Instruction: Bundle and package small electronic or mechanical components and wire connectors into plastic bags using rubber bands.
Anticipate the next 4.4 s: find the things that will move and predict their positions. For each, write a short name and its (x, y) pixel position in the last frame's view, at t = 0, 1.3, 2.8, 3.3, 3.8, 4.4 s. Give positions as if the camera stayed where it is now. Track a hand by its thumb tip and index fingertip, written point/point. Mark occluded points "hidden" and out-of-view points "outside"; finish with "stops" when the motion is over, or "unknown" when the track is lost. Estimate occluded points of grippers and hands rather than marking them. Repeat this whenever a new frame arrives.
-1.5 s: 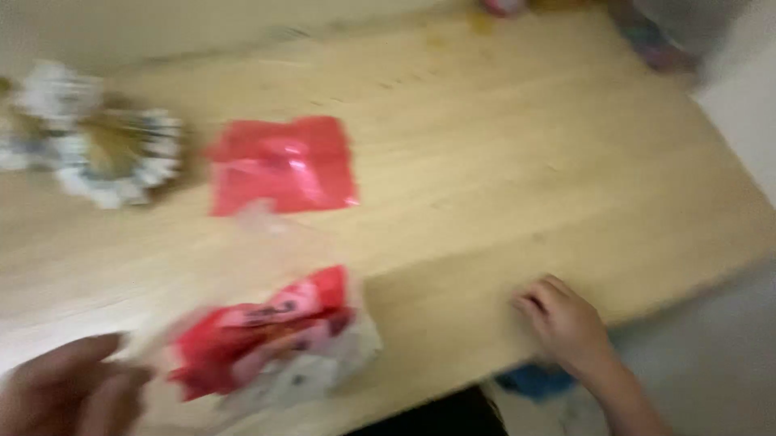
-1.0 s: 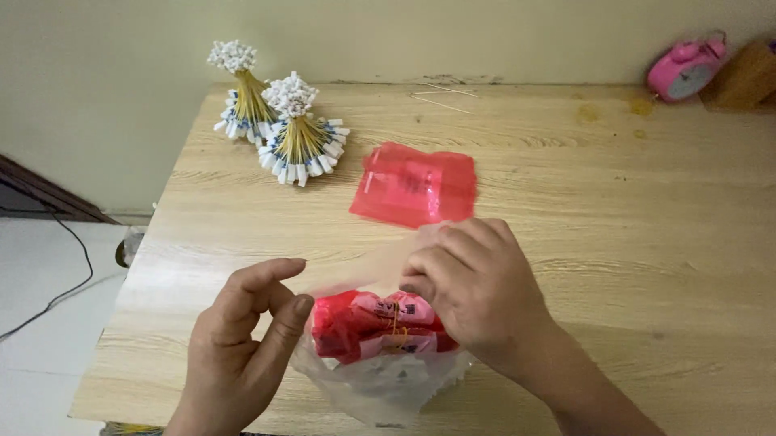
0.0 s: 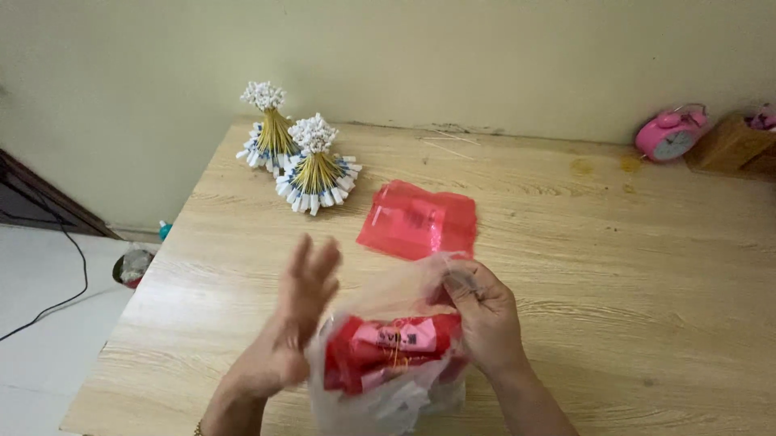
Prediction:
clear plastic bag of red packets and white parts: (390, 351) (398, 321) (370, 102) stops
bundle of yellow wires with white connectors: (270, 133) (270, 133) (270, 133) (282, 115) (246, 109) (267, 113)
bundle of yellow wires with white connectors: (316, 170) (316, 170) (316, 170) (307, 166) (294, 138) (313, 133)
left hand: (308, 347)/(306, 236) (370, 320)/(382, 303) (267, 173)/(231, 145) (296, 112)/(280, 123) (255, 105)/(251, 111) (300, 227)/(276, 190)
right hand: (452, 278)/(441, 278) (445, 357)/(455, 285) (371, 101)/(408, 72) (312, 155)/(321, 132) (299, 133)/(299, 113) (476, 208)/(481, 195)

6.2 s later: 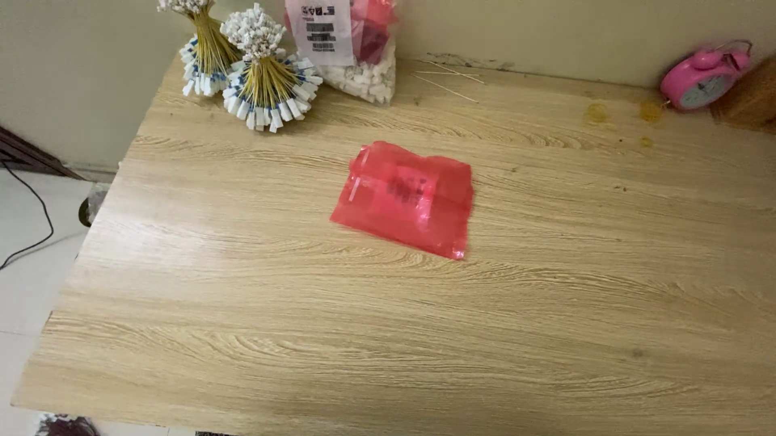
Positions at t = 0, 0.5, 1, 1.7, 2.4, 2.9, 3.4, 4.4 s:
clear plastic bag of red packets and white parts: (344, 36) (344, 36) (344, 36) (344, 36) (344, 36) (344, 35) (418, 147) (444, 154)
bundle of yellow wires with white connectors: (209, 48) (209, 48) (209, 48) (209, 48) (209, 48) (206, 37) (266, 126) (266, 152)
bundle of yellow wires with white connectors: (268, 75) (268, 75) (268, 75) (268, 75) (268, 75) (263, 61) (319, 157) (320, 224)
flat stack of red plastic bags: (405, 197) (405, 197) (405, 197) (496, 208) (436, 125) stops
black-framed eyeglasses: hidden (459, 369) (600, 294) (630, 264) stops

